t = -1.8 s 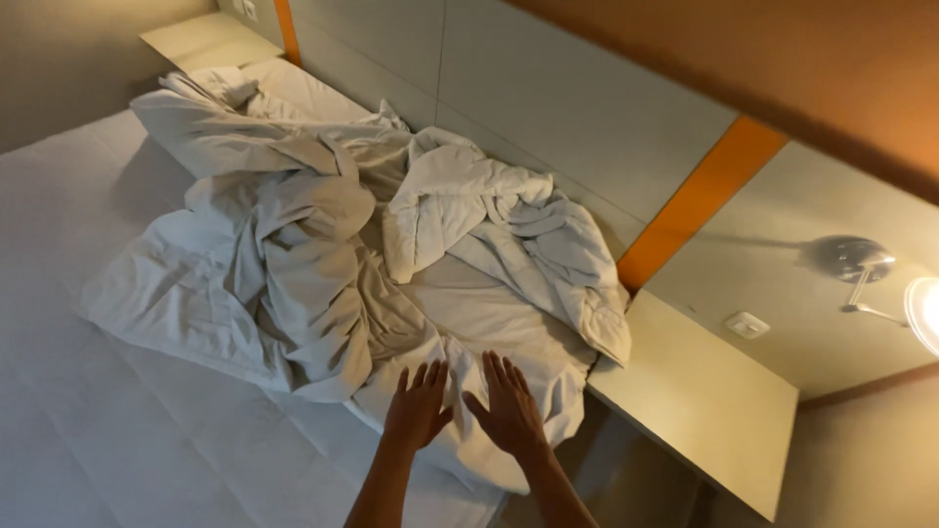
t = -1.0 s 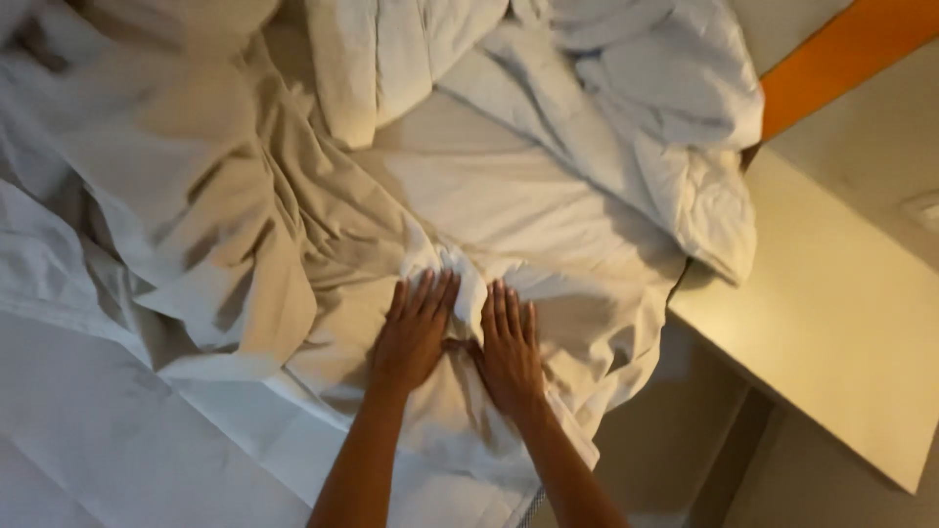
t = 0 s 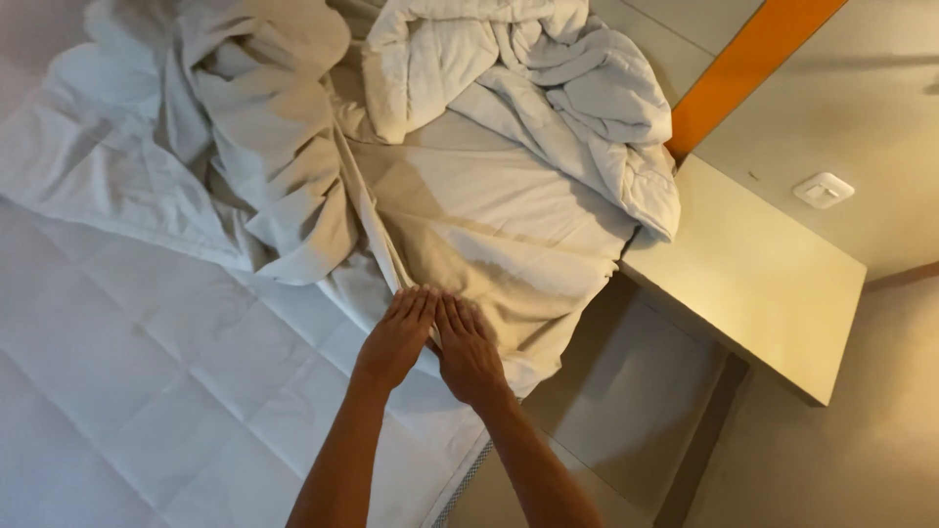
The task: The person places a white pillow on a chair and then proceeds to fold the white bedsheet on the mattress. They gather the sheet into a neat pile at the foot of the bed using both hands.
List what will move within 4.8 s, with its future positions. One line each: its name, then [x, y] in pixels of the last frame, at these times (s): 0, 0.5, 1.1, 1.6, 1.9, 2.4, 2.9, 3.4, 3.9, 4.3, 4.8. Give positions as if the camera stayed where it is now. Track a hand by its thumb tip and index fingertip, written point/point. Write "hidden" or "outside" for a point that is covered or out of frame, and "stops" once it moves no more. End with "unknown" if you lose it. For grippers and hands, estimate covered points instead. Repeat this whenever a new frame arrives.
white bedsheet: [418, 213] [403, 223] [404, 259] [429, 255] [427, 237] [313, 172] [313, 172] [313, 172] [284, 161] [275, 183] [290, 220]
left hand: [423, 329]/[433, 291] [363, 409]/[372, 365] outside/[349, 484] outside outside [266, 467]/[250, 410] [179, 295]/[163, 232] [244, 240]/[222, 186] [259, 212]/[255, 171] [258, 234]/[252, 195] [223, 295]/[212, 247]
right hand: [426, 339]/[438, 296] [361, 428]/[378, 372] outside/[353, 499] outside outside [272, 516]/[306, 439] [213, 323]/[246, 252] [248, 252]/[275, 197] [273, 241]/[291, 175] [273, 251]/[278, 200] [249, 292]/[245, 242]

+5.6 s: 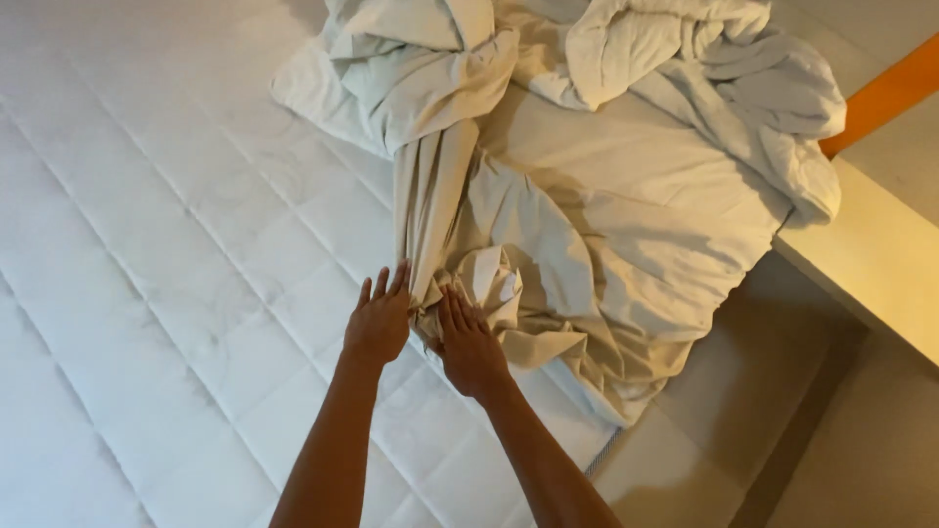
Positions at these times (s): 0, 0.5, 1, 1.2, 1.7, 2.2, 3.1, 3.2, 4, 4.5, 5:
white bedsheet: [536, 198] [528, 221] [531, 217] [531, 217] [510, 228] [506, 234] [500, 221] [504, 216] [504, 121] stops
left hand: [405, 311]/[406, 269] [394, 307]/[381, 262] [466, 285]/[464, 241] [481, 280]/[487, 230] [494, 257]/[502, 233] [482, 272]/[491, 248] [449, 294]/[458, 278] [453, 293]/[463, 273] [337, 350]/[290, 274] outside unknown
right hand: [433, 341]/[446, 296] [408, 376]/[432, 323] [475, 323]/[507, 278] [494, 301]/[531, 253] [514, 277]/[527, 238] [510, 285]/[510, 249] [470, 318]/[471, 279] [473, 320]/[471, 281] [372, 380]/[419, 290] outside unknown

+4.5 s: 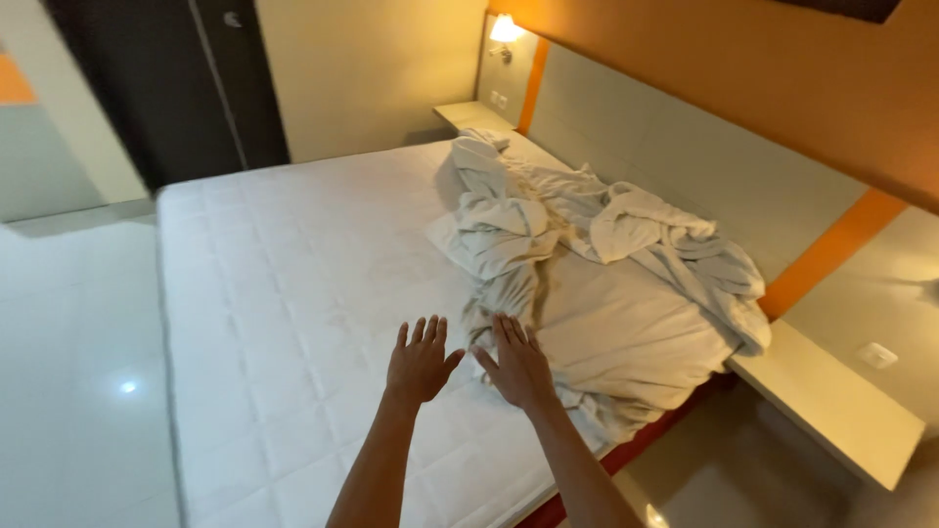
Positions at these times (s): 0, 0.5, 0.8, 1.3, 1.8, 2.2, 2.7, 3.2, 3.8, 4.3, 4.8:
left hand: [461, 352]/[439, 317] [257, 398]/[226, 361] [175, 426]/[139, 391] [87, 389]/[60, 360] outside outside [32, 221]/[27, 202] [68, 170]/[66, 156] [122, 154]/[125, 143] [157, 145]/[163, 134] [201, 121]/[209, 112]
right hand: [474, 350]/[497, 313] [271, 395]/[308, 339] [180, 430]/[223, 366] [87, 384]/[133, 331] [3, 330]/[57, 286] [0, 275]/[52, 242] [37, 220]/[78, 197] [67, 168]/[103, 154] [129, 155]/[153, 141] [158, 136]/[183, 127] [197, 115]/[222, 111]

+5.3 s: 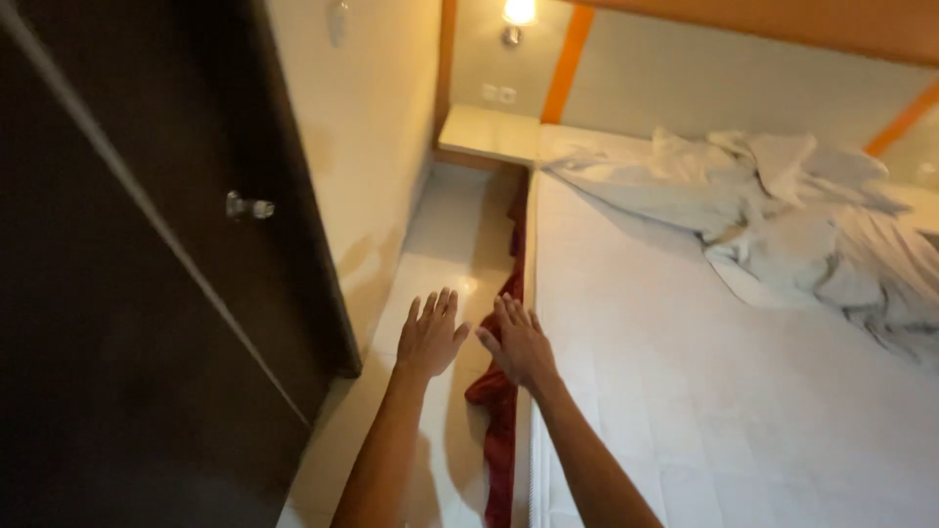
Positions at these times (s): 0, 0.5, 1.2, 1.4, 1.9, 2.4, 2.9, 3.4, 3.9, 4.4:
white bedsheet: [778, 235] [778, 235] [778, 235] [778, 235] [778, 235] [698, 270] [681, 301] [691, 275] [642, 271] [611, 272]
white quilted duvet: [734, 169] [734, 169] [734, 169] [734, 169] [734, 169] [734, 169] [734, 169] [734, 169] [734, 169] [636, 235]
left hand: [469, 325]/[453, 291] [502, 278]/[493, 249] [527, 211]/[522, 192] [538, 187]/[536, 170] [565, 185]/[565, 174] [588, 210]/[589, 197] [596, 224]/[599, 210] [588, 226]/[600, 215] [568, 241]/[573, 238] [553, 276]/[558, 271]
right hand: [481, 328]/[505, 295] [509, 289]/[535, 268] [537, 221]/[562, 211] [550, 196]/[575, 188] [571, 187]/[594, 185] [597, 212]/[614, 195] [600, 229]/[612, 208] [600, 228]/[606, 213] [575, 238]/[583, 225] [563, 266]/[571, 251]

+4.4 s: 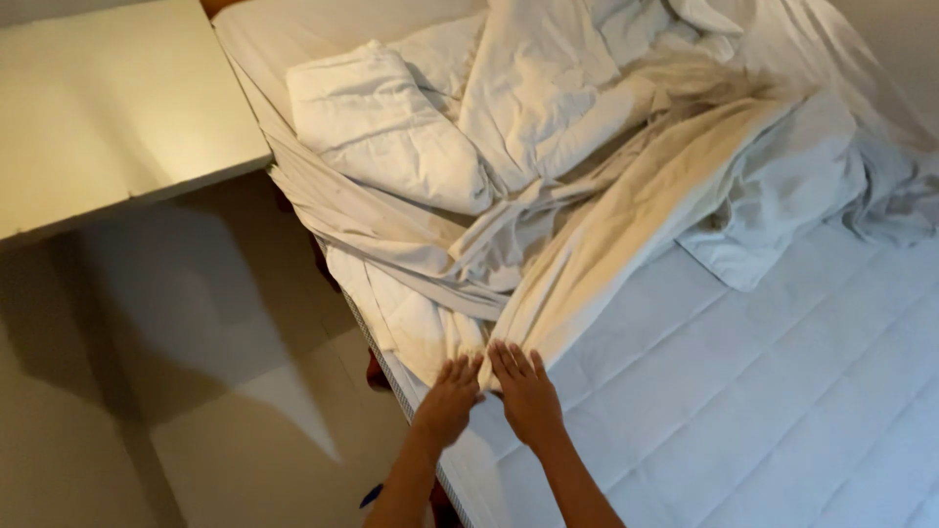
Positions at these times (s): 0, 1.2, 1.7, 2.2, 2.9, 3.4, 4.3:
white bedsheet: [514, 235] [509, 254] [506, 261] [497, 273] [504, 245] [502, 236] [511, 296]
white quilted duvet: [587, 249] [513, 145] [513, 145] [513, 145] [579, 220] [582, 230] [648, 287]
left hand: [480, 398]/[479, 371] [464, 298]/[458, 264] [482, 302]/[468, 268] [486, 304]/[494, 279] [533, 306]/[514, 266] [524, 286]/[519, 256] [589, 407]/[600, 379]
right hand: [494, 387]/[494, 346] [484, 305]/[499, 253] [488, 311]/[510, 255] [522, 273]/[508, 238] [537, 309]/[551, 238] [534, 282]/[537, 247] [596, 384]/[585, 340]

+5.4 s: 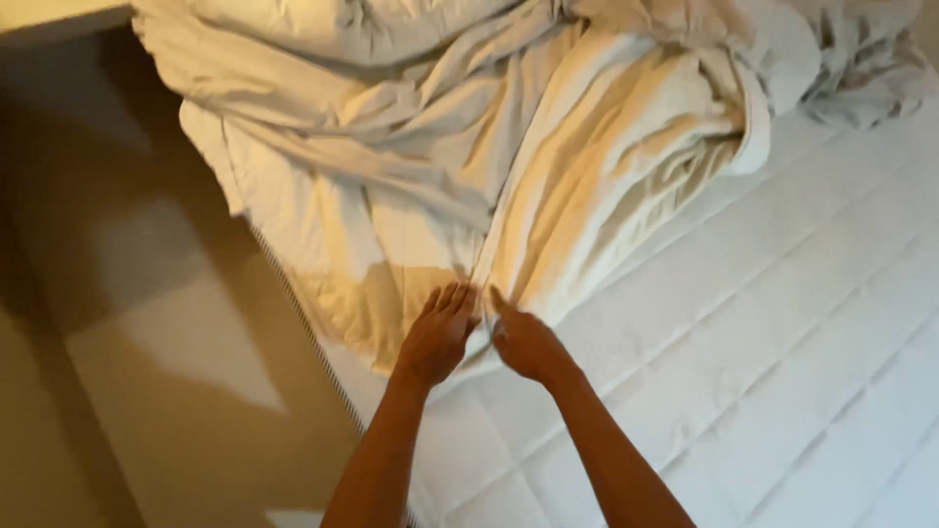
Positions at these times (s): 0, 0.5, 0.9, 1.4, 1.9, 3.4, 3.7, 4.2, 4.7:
white quilted duvet: [543, 205] [529, 196] [541, 208] [561, 239] [534, 326] [497, 290] [487, 303] [497, 291] [538, 333]
left hand: [482, 323]/[481, 300] [498, 266]/[477, 218] [508, 268]/[500, 234] [526, 354]/[534, 321] [553, 488]/[549, 446] [550, 286]/[525, 249] [537, 277]/[530, 236] [544, 312]/[548, 272] [586, 430]/[582, 389]
right hand: [507, 338]/[500, 283] [495, 269]/[522, 208] [516, 265]/[522, 220] [552, 345]/[555, 302] [574, 469]/[569, 429] [548, 291]/[587, 246] [542, 281]/[565, 245] [564, 312]/[567, 282] [611, 422]/[601, 392]

